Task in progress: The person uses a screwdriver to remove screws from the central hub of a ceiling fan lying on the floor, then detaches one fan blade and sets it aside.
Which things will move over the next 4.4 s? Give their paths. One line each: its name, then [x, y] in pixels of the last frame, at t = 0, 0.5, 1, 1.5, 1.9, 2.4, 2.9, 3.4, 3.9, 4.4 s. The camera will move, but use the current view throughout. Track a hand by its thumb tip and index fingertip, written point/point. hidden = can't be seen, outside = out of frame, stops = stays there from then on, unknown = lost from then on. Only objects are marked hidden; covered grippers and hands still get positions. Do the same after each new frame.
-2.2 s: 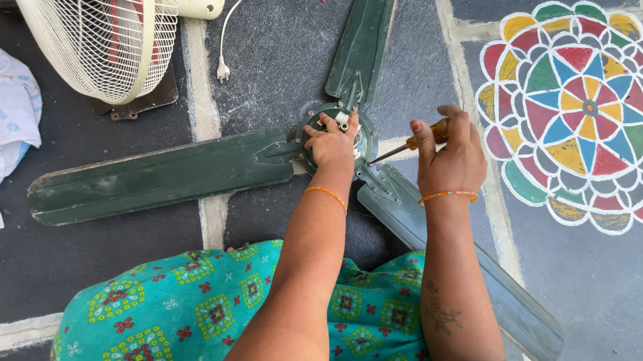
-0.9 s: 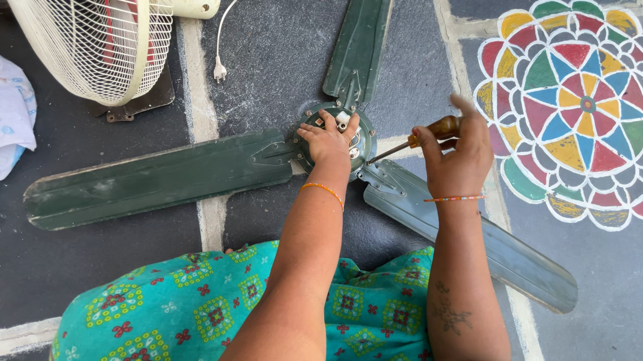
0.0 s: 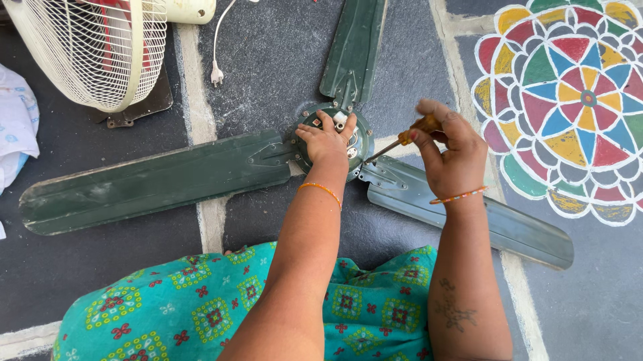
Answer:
left hand: [336, 158]/[351, 110] [336, 159]/[350, 111] [336, 162]/[350, 110] [337, 159]/[350, 111] [337, 160]/[350, 111] [336, 156]/[350, 112] [335, 156]/[350, 111] [334, 159]/[349, 111] [332, 154]/[348, 110] [331, 170]/[345, 113]
right hand: [411, 131]/[422, 102] [422, 125]/[442, 101] [425, 115]/[444, 99] [431, 120]/[440, 106] [406, 124]/[430, 110] [406, 125]/[428, 115] [409, 129]/[426, 111] [414, 122]/[443, 114] [412, 130]/[431, 113] unknown

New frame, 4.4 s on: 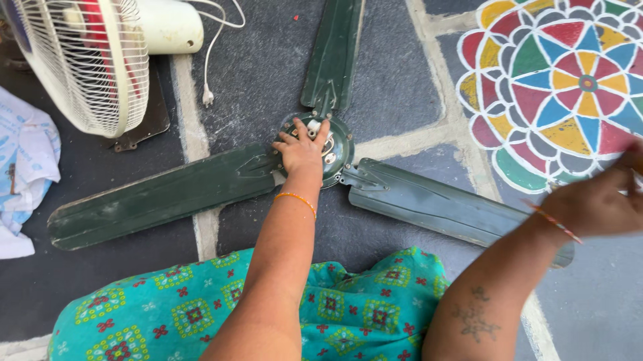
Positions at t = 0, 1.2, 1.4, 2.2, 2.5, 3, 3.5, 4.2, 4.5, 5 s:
amber-handled screwdriver: hidden [382, 145] [378, 146] [372, 141] [368, 139] [367, 138] [363, 137] [367, 130] [457, 111] [392, 155]
dark green fan blade: [457, 212] [457, 212] [457, 212] [457, 212] [457, 212] [457, 212] [457, 212] [457, 212] [457, 212] [459, 188]
left hand: [316, 175]/[325, 119] [322, 161]/[323, 116] [322, 160]/[324, 115] [322, 159]/[326, 115] [321, 164]/[326, 116] [320, 163]/[327, 115] [316, 184]/[316, 123] [369, 204]/[321, 153] [337, 202]/[291, 158] [339, 204]/[295, 160]

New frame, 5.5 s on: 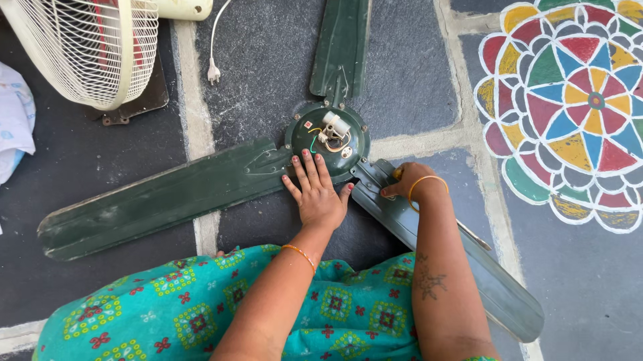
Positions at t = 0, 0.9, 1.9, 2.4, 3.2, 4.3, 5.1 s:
amber-handled screwdriver: [398, 173] [502, 156] [414, 148] [409, 147] [399, 141] [401, 138] [403, 134]
dark green fan blade: [464, 256] [402, 225] stops
left hand: [350, 185]/[315, 155] [362, 173]/[304, 139] [360, 170]/[305, 130] stops
right hand: [386, 197]/[401, 179] [507, 117]/[503, 134] [431, 111]/[429, 126] [424, 111]/[422, 126] [394, 114]/[424, 109] [394, 119]/[429, 98] [411, 120]/[433, 98]

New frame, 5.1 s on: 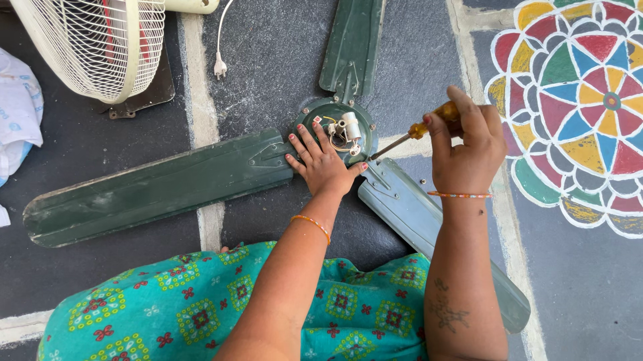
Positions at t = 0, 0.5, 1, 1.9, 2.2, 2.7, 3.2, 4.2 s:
amber-handled screwdriver: [418, 130] [417, 131] [426, 130] [500, 167] [460, 226] stops
right hand: [428, 116]/[452, 94] [435, 115]/[447, 89] [457, 127]/[451, 102] [569, 131]/[569, 117] [402, 138]/[405, 134] [367, 158]/[378, 159] stops

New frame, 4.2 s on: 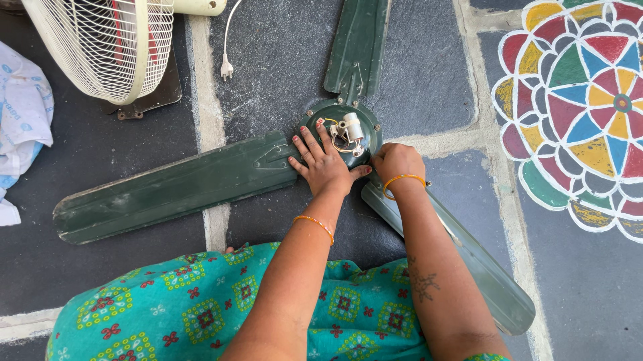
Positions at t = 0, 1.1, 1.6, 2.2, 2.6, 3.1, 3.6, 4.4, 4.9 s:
small metal screw: hidden hidden [385, 153] [408, 160] [422, 165] stops
right hand: [374, 160]/[379, 157] [375, 162]/[377, 157] [391, 153]/[384, 148] [425, 170]/[427, 164] [426, 155]/[427, 150] [379, 159]/[384, 155] [434, 160]/[437, 162] [429, 163]/[426, 163] [428, 163]/[428, 162]

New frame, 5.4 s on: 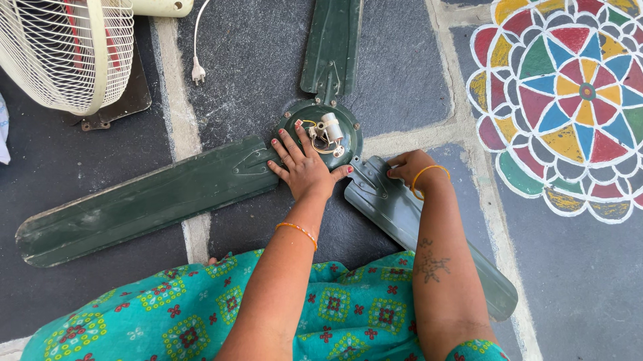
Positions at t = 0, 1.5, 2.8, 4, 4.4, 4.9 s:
amber-handled screwdriver: hidden hidden hidden [340, 258] [328, 267] [339, 286]
dark green fan blade: [415, 224] [548, 255] [506, 248] outside stops
left hand: [353, 171]/[295, 123] [347, 160]/[295, 124] [350, 163]/[297, 123] [158, 186]/[105, 156] [189, 210]/[143, 163] [209, 261]/[169, 198]
right hand: [390, 177]/[390, 165] [497, 155]/[505, 143] [471, 153]/[488, 136] [337, 250]/[352, 245] [315, 272]/[337, 264] [335, 299]/[350, 279]

